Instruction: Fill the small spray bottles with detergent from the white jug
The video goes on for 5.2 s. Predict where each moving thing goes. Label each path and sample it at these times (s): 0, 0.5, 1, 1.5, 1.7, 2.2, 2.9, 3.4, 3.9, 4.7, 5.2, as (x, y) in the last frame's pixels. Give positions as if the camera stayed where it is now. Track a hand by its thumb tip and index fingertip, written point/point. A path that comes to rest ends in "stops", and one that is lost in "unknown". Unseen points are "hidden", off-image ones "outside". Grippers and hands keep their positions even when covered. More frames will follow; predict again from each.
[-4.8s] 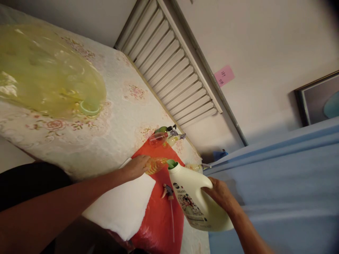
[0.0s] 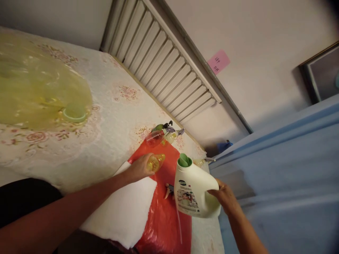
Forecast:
white detergent jug with green spout: (195, 190) (181, 160) (160, 156) stops
small clear yellow bottle: (155, 163) (151, 174) (156, 196) (157, 205) (161, 209) (167, 211) (168, 210) (168, 211) (168, 212) (168, 213) (169, 218)
gray trigger spray head with tube: (171, 189) (171, 189) (171, 189) (171, 189) (173, 191) (185, 191) (234, 208) (207, 205) (184, 204) (181, 203) (176, 198)
left hand: (153, 171)/(155, 156) (150, 183)/(153, 163) (153, 210)/(161, 184) (155, 218)/(160, 190) (159, 223)/(164, 195) (164, 225)/(169, 198) (166, 225)/(169, 197) (165, 224)/(170, 199) (170, 225)/(170, 199) (169, 225)/(171, 202) (176, 228)/(178, 207)
right hand: (207, 189)/(206, 186) (195, 167)/(196, 162) (172, 163)/(173, 159) (182, 187)/(183, 184) (179, 194)/(180, 191) (191, 196)/(190, 200) (237, 211)/(232, 200) unknown

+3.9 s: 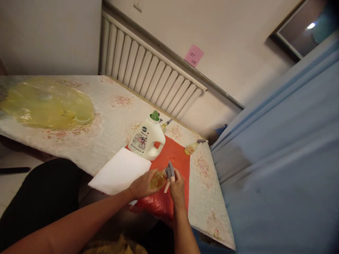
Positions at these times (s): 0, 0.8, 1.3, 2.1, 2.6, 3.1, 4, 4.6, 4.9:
gray trigger spray head with tube: (171, 172) (169, 173) (165, 170) (169, 173) (166, 170) (168, 173) (170, 174) (166, 167) (165, 165)
left hand: (160, 188)/(159, 170) (159, 188)/(160, 172) (162, 186)/(164, 173) (159, 187)/(160, 171) (161, 186)/(164, 173) (161, 186)/(160, 171) (160, 189)/(160, 170) (156, 191)/(160, 171) (162, 179)/(163, 165)
right hand: (169, 176)/(166, 169) (165, 175)/(166, 172) (161, 172)/(167, 170) (165, 175)/(166, 172) (161, 172)/(167, 171) (164, 175)/(166, 171) (168, 173)/(167, 165) (162, 171)/(168, 171) (161, 170)/(167, 170)

